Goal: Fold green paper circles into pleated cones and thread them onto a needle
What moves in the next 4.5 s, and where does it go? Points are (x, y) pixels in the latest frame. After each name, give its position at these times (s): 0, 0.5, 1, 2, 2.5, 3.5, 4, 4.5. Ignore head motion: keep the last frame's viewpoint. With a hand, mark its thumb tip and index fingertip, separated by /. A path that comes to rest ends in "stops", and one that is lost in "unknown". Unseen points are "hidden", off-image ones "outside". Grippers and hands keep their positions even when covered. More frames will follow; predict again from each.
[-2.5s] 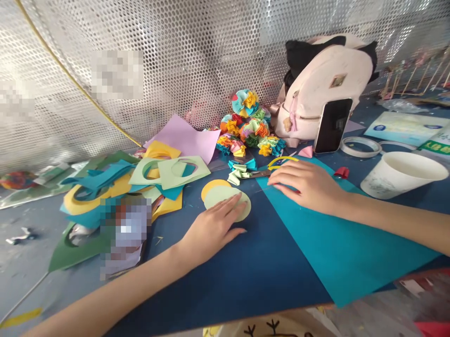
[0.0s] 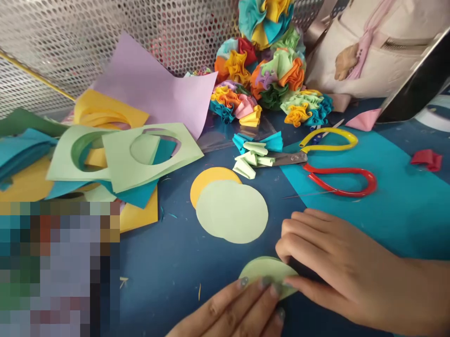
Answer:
light green paper circle: (269, 280) (268, 278) (267, 286) (276, 295) (273, 288) (260, 267) (260, 262) (262, 263)
right hand: (285, 269)/(294, 270) (283, 264)/(284, 260) (283, 268)/(288, 262) (288, 280)/(285, 262) (301, 281)/(298, 281) (286, 270)/(297, 272) (284, 268)/(293, 267) (284, 268)/(287, 263)

